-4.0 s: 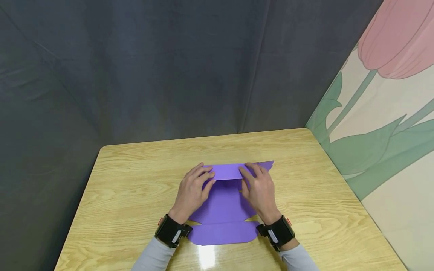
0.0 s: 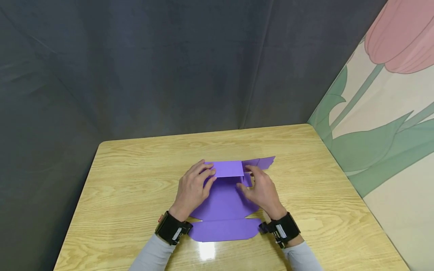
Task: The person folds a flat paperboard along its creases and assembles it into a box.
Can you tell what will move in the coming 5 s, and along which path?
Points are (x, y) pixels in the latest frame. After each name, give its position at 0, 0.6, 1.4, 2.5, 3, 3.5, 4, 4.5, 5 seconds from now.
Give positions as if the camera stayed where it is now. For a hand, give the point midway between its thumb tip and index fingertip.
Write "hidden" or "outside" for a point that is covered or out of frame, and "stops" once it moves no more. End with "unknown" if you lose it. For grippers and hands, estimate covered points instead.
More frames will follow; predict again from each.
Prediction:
right hand: (247, 176) (250, 178) (251, 177) (247, 178) (246, 178) (243, 177) (245, 178) (245, 178) (258, 169)

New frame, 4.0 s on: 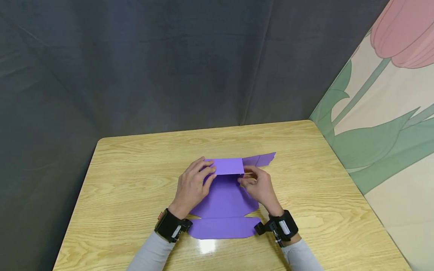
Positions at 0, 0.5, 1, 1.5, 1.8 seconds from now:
right hand: (246, 175) (246, 176) (259, 166) (264, 159) (266, 163)

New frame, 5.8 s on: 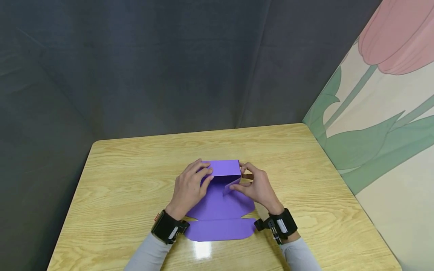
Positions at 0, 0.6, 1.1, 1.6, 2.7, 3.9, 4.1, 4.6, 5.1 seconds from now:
right hand: (242, 182) (235, 171) (235, 172) (238, 170) (243, 172) (241, 167) stops

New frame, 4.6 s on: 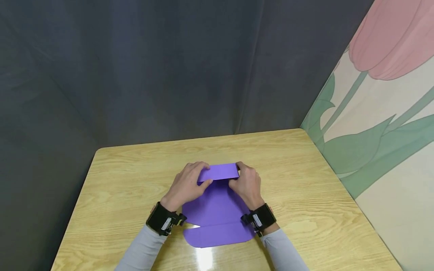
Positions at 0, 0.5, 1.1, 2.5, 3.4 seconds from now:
purple paperboard box: (219, 202) (220, 200) (220, 192) (220, 170) (222, 169)
left hand: (216, 175) (211, 173) (199, 168) (189, 171) (192, 177)
right hand: (239, 173) (238, 170) (257, 171) (254, 180) (258, 167)

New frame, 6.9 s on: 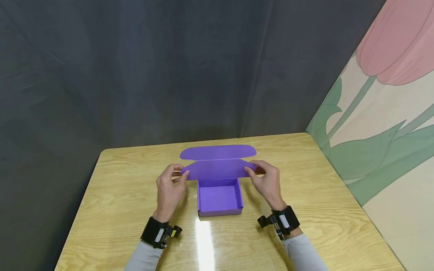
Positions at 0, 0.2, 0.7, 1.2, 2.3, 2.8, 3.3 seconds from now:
left hand: (191, 171) (192, 172) (193, 172) (197, 174) (201, 171) (202, 172) (202, 174)

